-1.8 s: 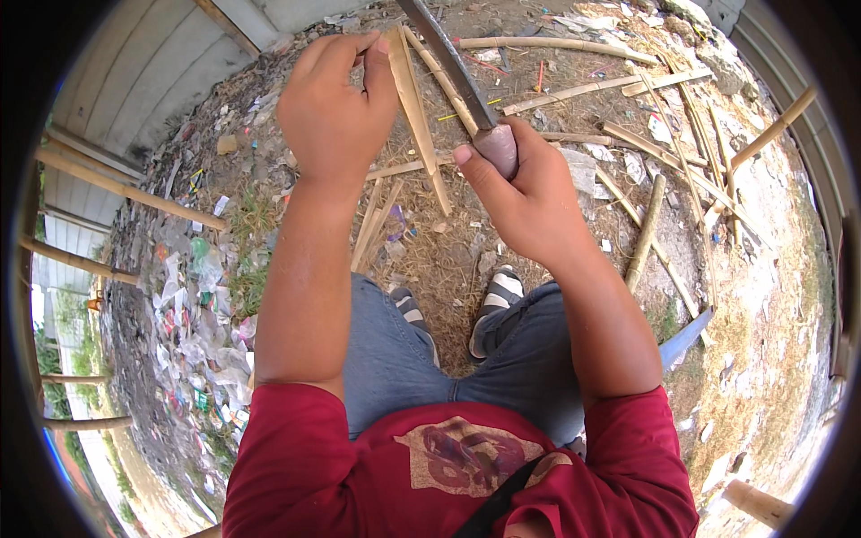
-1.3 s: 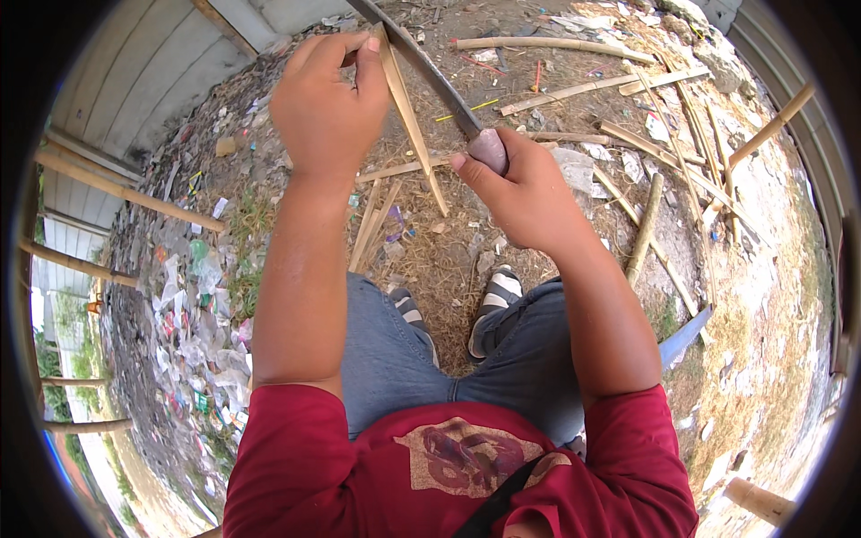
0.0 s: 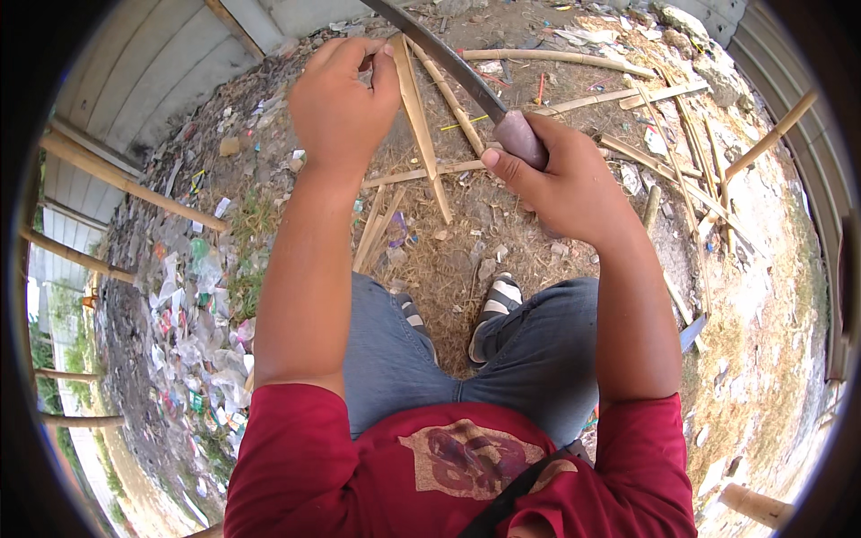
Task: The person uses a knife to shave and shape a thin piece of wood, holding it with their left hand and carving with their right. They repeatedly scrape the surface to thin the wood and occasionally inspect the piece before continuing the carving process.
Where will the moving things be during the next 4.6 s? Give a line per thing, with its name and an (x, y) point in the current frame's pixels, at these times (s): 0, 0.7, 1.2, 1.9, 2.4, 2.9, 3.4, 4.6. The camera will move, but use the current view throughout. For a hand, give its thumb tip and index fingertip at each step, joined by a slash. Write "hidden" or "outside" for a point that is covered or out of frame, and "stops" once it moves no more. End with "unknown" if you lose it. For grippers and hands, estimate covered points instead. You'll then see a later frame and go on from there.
long knife with a pale handle: (471, 83) (453, 105) (448, 102) (456, 79) (458, 83) (457, 79) (441, 82) (446, 103)
thin bamboo strip: (421, 132) (408, 132) (406, 130) (404, 132) (402, 130) (404, 130) (398, 135) (397, 138)
left hand: (388, 50)/(380, 45) (378, 47)/(373, 43) (377, 49)/(371, 43) (378, 45)/(369, 40) (372, 45)/(368, 42) (379, 45)/(373, 38) (364, 52)/(358, 45) (363, 52)/(358, 46)
right hand: (495, 153)/(518, 153) (479, 152)/(512, 161) (475, 148)/(508, 155) (481, 143)/(514, 147) (487, 146)/(519, 147) (479, 135)/(517, 144) (480, 139)/(518, 135) (466, 152)/(490, 173)

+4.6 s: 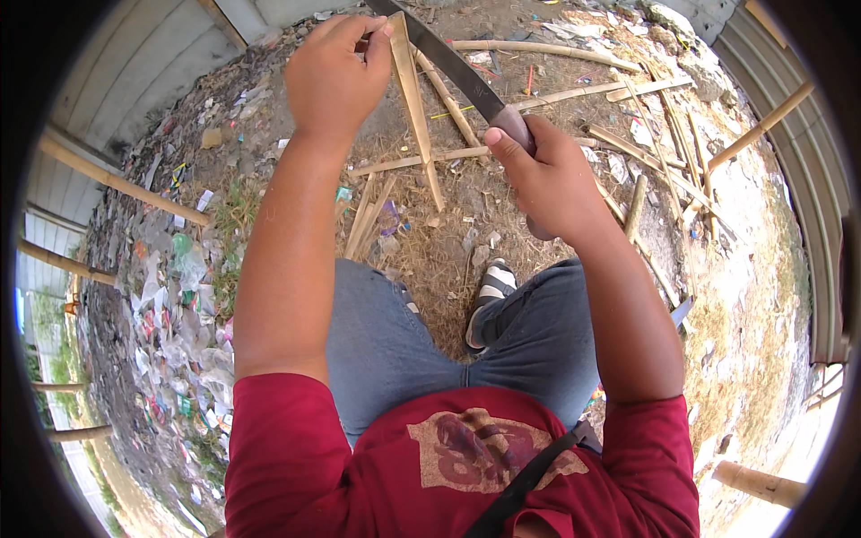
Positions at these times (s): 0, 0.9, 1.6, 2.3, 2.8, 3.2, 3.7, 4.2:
long knife with a pale handle: (471, 86) (447, 103) (441, 175) (389, 167) (379, 167) (393, 184) (431, 215) (405, 201)
thin bamboo strip: (417, 118) (414, 122) (398, 124) (348, 140) (329, 149) (341, 156) (350, 152) (341, 162)
left hand: (389, 29)/(382, 24) (383, 32)/(376, 25) (346, 35)/(337, 32) (257, 58)/(283, 69) (236, 80)/(252, 90) (232, 83)/(246, 95) (256, 72)/(262, 85) (226, 93)/(240, 101)
right hand: (492, 134)/(508, 156) (462, 159)/(487, 160) (455, 211)/(473, 209) (415, 215)/(438, 212) (402, 220)/(420, 213) (414, 229)/(427, 219) (444, 253)/(453, 246) (423, 251)/(432, 242)

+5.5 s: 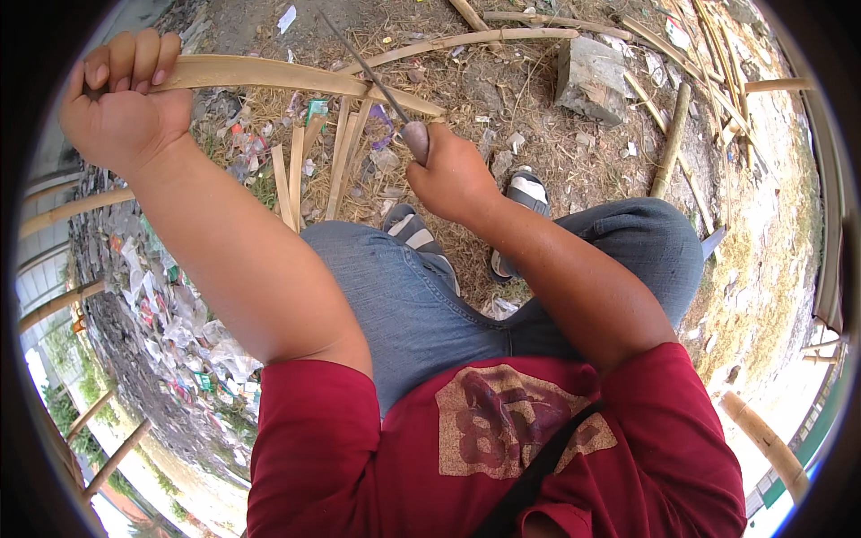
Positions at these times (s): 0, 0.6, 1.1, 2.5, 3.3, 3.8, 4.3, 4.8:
long knife with a pale handle: (383, 91) (410, 110) (460, 79) (629, 16) outside outside outside outside
thin bamboo strip: (303, 77) (295, 85) (206, 82) (258, 254) (289, 202) (292, 209) (294, 224) (294, 224)
flat pale bamboo slat: (282, 188) (282, 188) (282, 188) (282, 188) (282, 188) (256, 235) (265, 210) (272, 204)
left hand: (94, 63)/(103, 84) (95, 84)/(105, 92) unknown
right hand: (417, 165)/(430, 152) (426, 170)/(439, 159) (461, 128)/(472, 127) (631, 62)/(634, 64) (612, 35)/(614, 40) (601, 32)/(605, 36) (595, 33)/(601, 40) (591, 38)/(599, 47)

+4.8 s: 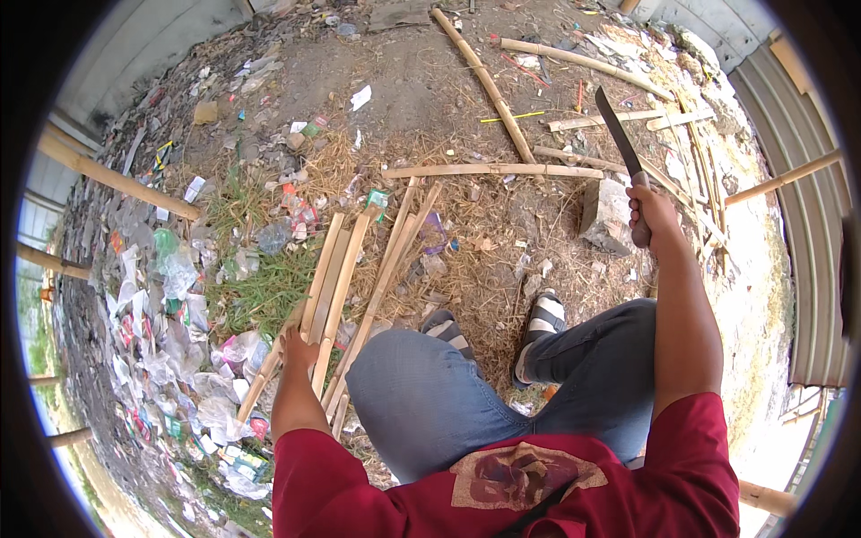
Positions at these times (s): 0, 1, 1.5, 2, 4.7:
long knife with a pale handle: (624, 148) (611, 143) (606, 145) (611, 152) (559, 168)
flat pale bamboo slat: (319, 280) (313, 304) stops
left hand: (313, 348)/(290, 329) (188, 280)/(177, 208) unknown
right hand: (627, 191)/(632, 198) (618, 187)/(621, 194) (609, 192)/(613, 196) (613, 199)/(615, 203) (576, 187)/(575, 187)

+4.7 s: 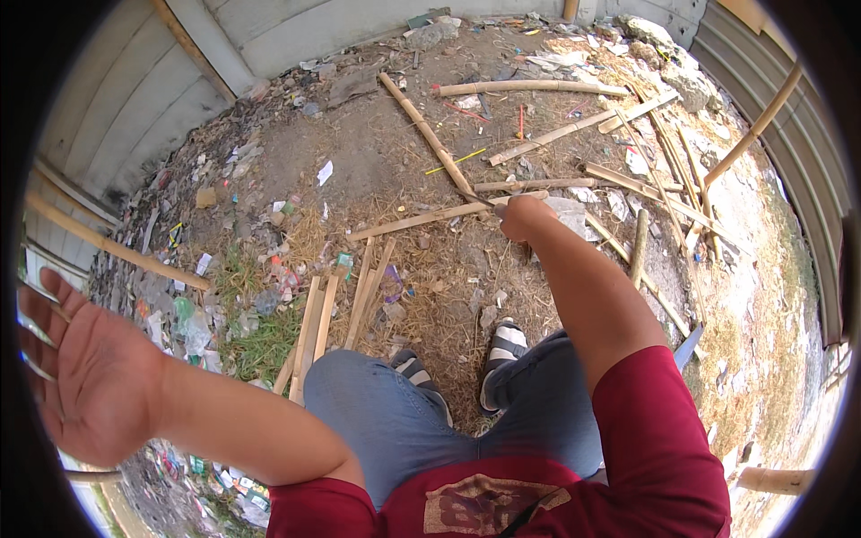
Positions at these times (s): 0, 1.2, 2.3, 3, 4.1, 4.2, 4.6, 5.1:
long knife with a pale handle: (487, 202) (499, 234) (513, 195) (473, 204) (399, 206) (412, 249) (413, 202) (459, 249)
bamboo strip with a frayed end: (444, 214) (459, 252) (408, 210) (377, 200) (348, 219) (349, 222) (346, 225) (354, 220)
right hand: (504, 215)/(510, 215) (533, 237)/(542, 236) (560, 223)/(561, 215) (479, 265)/(492, 268) (439, 296)/(450, 280) (446, 314)/(453, 300) (429, 285)/(442, 268) (459, 298)/(470, 298)

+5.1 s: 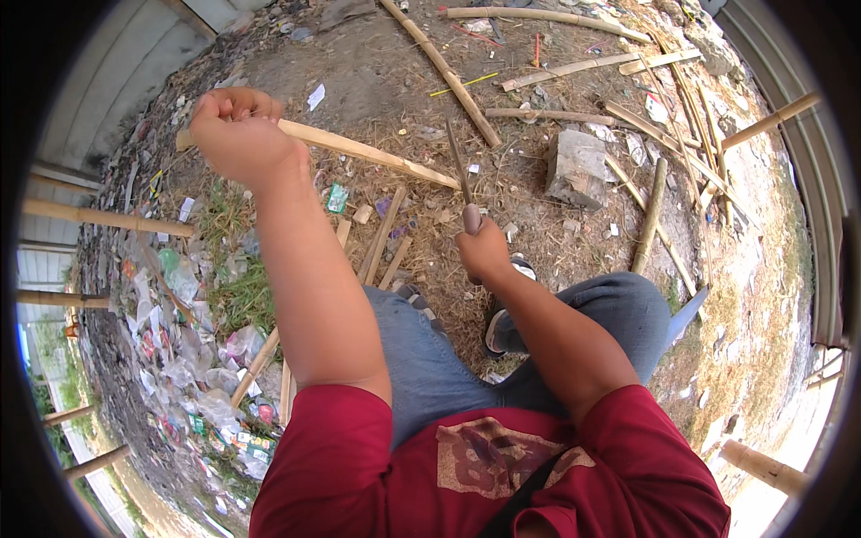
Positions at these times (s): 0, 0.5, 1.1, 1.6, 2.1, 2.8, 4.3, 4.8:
long knife with a pale handle: (461, 178) (408, 144) (434, 95) (441, 50) (474, 55) (617, 72) (457, 112) (386, 133)
bamboo strip with a frayed end: (343, 145) (342, 128) (372, 111) (450, 103) (460, 114) (566, 98) (349, 126) (334, 137)
left hand: (209, 100)/(225, 108) (169, 126)/(228, 79) (338, 73)/(311, 19) (474, 119)/(476, 57) (441, 131)/(434, 67) (484, 170)/(466, 178) (290, 82)/(298, 77) (189, 95)/(265, 88)
right hand: (462, 232)/(473, 232) (431, 227)/(442, 213) (451, 179)/(460, 160) (455, 165)/(468, 145) (468, 151)/(484, 144) (547, 117)/(557, 124) (454, 178)/(466, 181) (415, 217)/(435, 211)

